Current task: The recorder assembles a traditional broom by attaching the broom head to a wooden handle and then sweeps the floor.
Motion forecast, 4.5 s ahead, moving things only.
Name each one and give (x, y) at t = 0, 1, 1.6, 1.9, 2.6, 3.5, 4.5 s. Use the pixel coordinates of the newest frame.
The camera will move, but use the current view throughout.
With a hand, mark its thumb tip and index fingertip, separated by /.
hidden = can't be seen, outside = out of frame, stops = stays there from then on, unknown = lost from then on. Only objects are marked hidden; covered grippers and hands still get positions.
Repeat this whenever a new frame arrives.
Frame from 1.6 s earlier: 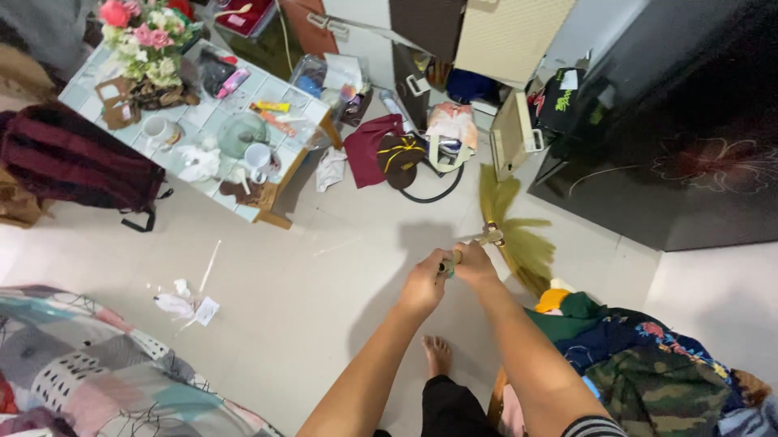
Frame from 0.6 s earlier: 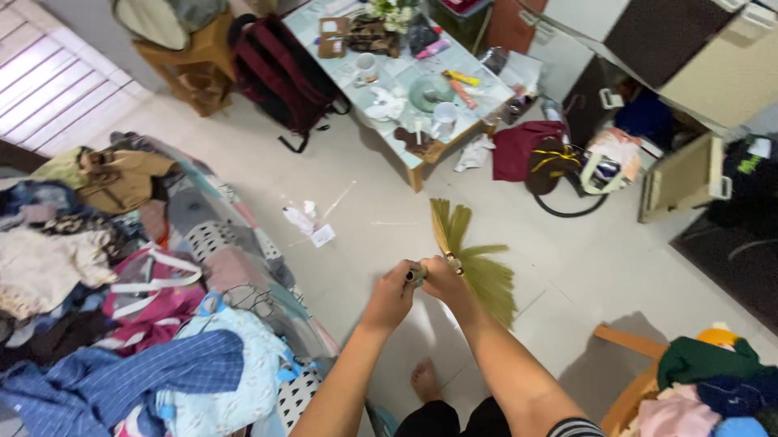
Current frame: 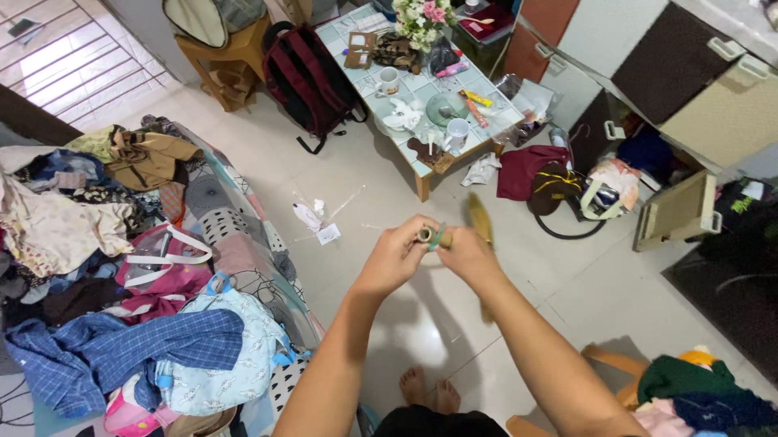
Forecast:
grass broom with wooden handle: (483, 237) (410, 253) (351, 178) (407, 192) (491, 337) outside outside
orange plastic chair piled with clothes: (687, 407) (687, 407) (687, 407) (687, 407) (687, 407) (687, 407) outside
left hand: (428, 244)/(437, 232) (377, 219)/(380, 212) (368, 195)/(374, 182) (425, 208)/(432, 202) (599, 397)/(618, 396) outside outside
right hand: (436, 247)/(439, 243) (379, 236)/(381, 238) (356, 204)/(362, 198) (419, 216)/(419, 215) (575, 379)/(578, 371) outside outside

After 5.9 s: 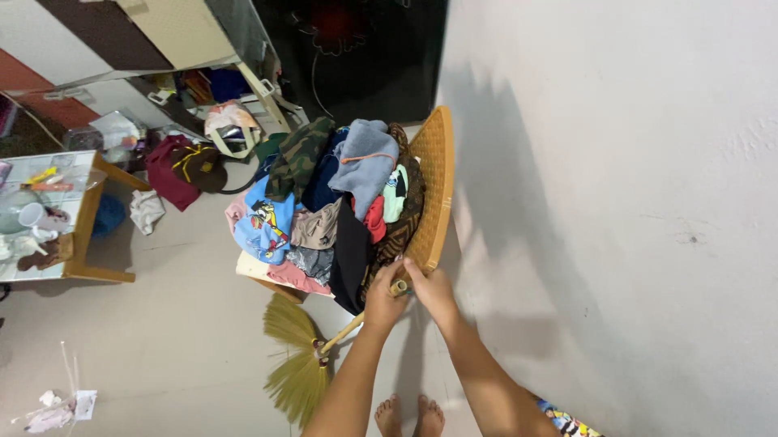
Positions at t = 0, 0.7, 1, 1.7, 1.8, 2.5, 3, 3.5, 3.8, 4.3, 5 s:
grass broom with wooden handle: (331, 342) (332, 353) (332, 353) (333, 316) (336, 311) (339, 297) (343, 319) (365, 360) (438, 402) (458, 264) (446, 191)
orange plastic chair piled with clothes: (353, 212) (352, 211) (352, 208) (349, 178) (350, 176) (353, 168) (337, 164) stops
left hand: (403, 288)/(403, 260) (423, 280)/(426, 248) (420, 272)/(422, 242) (420, 234)/(421, 209) (424, 229)/(422, 202) (428, 211)/(424, 183) (416, 235)/(408, 229) (456, 284)/(436, 295) (506, 296)/(470, 307) (529, 213)/(508, 215) (451, 225)/(463, 220)
right hand: (409, 263)/(410, 269) (438, 233)/(448, 204) (434, 227)/(441, 200) (430, 192)/(437, 162) (434, 188)/(446, 159) (434, 169)/(447, 140) (424, 238)/(422, 221) (410, 306)/(408, 297) (441, 325)/(441, 310) (470, 215)/(476, 204) (439, 218)/(441, 212)

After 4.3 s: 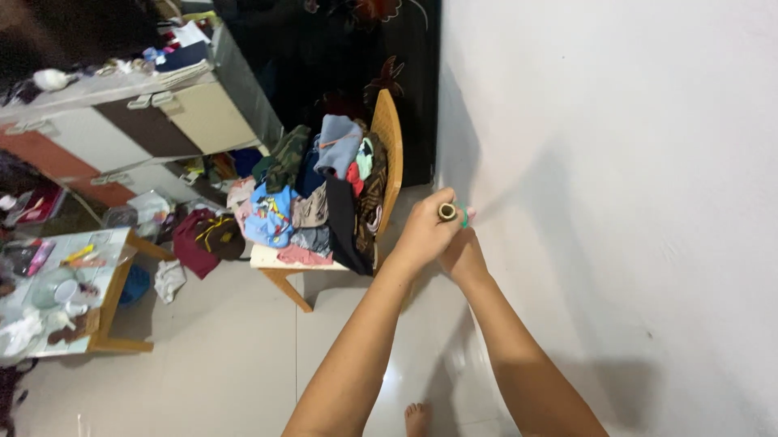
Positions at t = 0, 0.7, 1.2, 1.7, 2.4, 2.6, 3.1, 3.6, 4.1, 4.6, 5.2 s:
grass broom with wooden handle: (419, 269) (420, 222) (430, 270) (427, 343) outside outside outside outside outside outside outside
left hand: (463, 211)/(446, 215) (425, 249)/(434, 243) (429, 302)/(440, 295) (420, 378)/(431, 377) outside/(335, 426) outside outside outside outside outside outside
right hand: (430, 230)/(435, 221) (420, 249)/(421, 244) (426, 279)/(431, 291) (419, 365)/(426, 355) (333, 429)/(333, 402) outside/(310, 426) outside outside outside (207, 435)/(202, 424) outside

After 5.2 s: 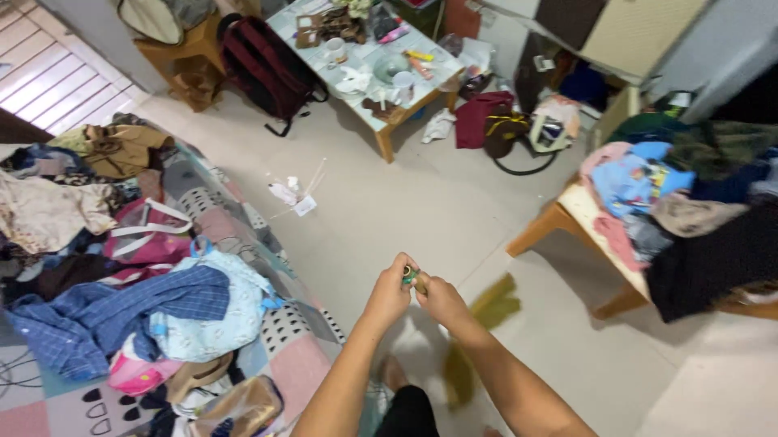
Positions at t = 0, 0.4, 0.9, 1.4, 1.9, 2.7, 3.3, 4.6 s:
grass broom with wooden handle: (468, 325) (363, 239) (335, 192) (344, 125) (430, 145) (328, 131) (317, 68) (311, 52)
left hand: (413, 279)/(412, 269) (340, 235)/(341, 224) (331, 197)/(336, 186) (333, 133)/(340, 114) (365, 99)/(362, 85) (282, 130)/(282, 117) (276, 70)/(270, 57) (309, 76)/(295, 55)
right hand: (416, 289)/(418, 283) (339, 244)/(344, 245) (332, 214)/(332, 207) (334, 156)/(329, 144) (388, 138)/(390, 135) (305, 147)/(301, 151) (305, 93)/(302, 99) (315, 96)/(309, 96)

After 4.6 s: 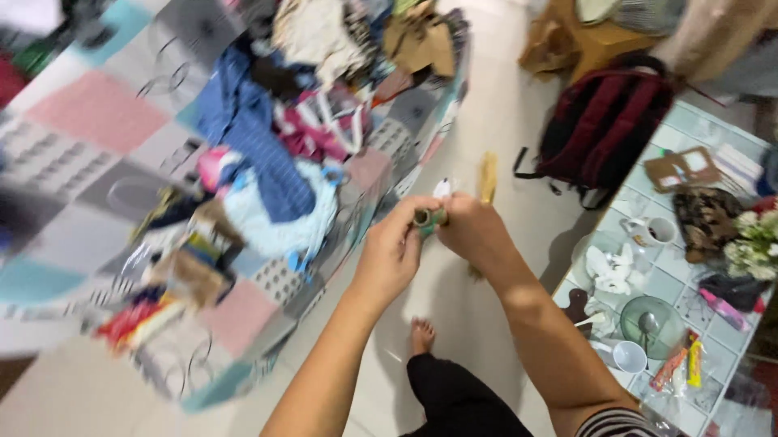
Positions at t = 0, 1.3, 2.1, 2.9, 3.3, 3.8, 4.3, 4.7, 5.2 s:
grass broom with wooden handle: (484, 204) (331, 379) (367, 289) (439, 204) (434, 226) (440, 228) (446, 221) (448, 188) (465, 138)
small pile of white paper scraps and sticks: (442, 188) (442, 188) (442, 188) (436, 167) (439, 171) (439, 171) (439, 171) (456, 135) (479, 83)
left hand: (415, 233)/(431, 206) (360, 341)/(344, 336) (440, 257)/(452, 263) (523, 222)/(514, 227) (507, 234)/(513, 228) (422, 259)/(437, 258) (449, 277)/(450, 281) (450, 243)/(443, 246) (465, 173)/(454, 180)
right hand: (440, 219)/(436, 211) (356, 333)/(352, 341) (444, 269)/(448, 271) (524, 234)/(517, 239) (512, 239)/(516, 242) (430, 258)/(438, 257) (446, 270)/(439, 283) (442, 238)/(432, 256) (441, 195)/(446, 199)

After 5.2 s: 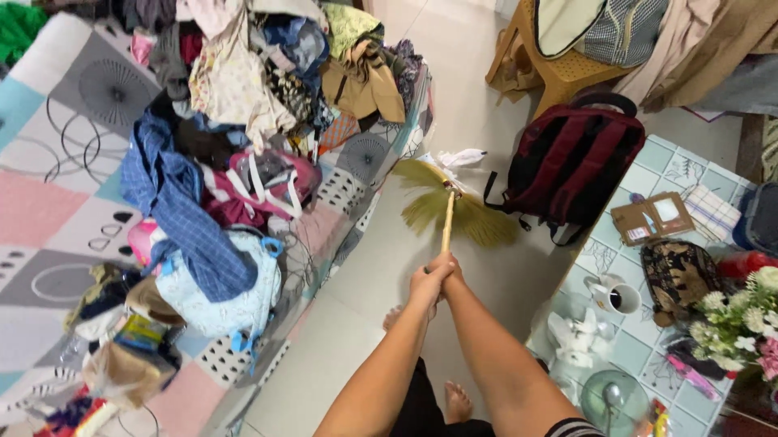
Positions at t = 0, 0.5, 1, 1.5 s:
grass broom with wooden handle: (450, 206) (476, 154) (470, 113) (470, 82)
small pile of white paper scraps and sticks: (455, 163) (497, 112) (500, 51) (499, 12)
left hand: (450, 264)/(441, 266) (493, 222)/(481, 228) (506, 176)/(498, 186) (506, 132)/(493, 144)
right hand: (431, 268)/(438, 269) (458, 222)/(462, 226) (486, 162)/(482, 179) (483, 138)/(475, 158)

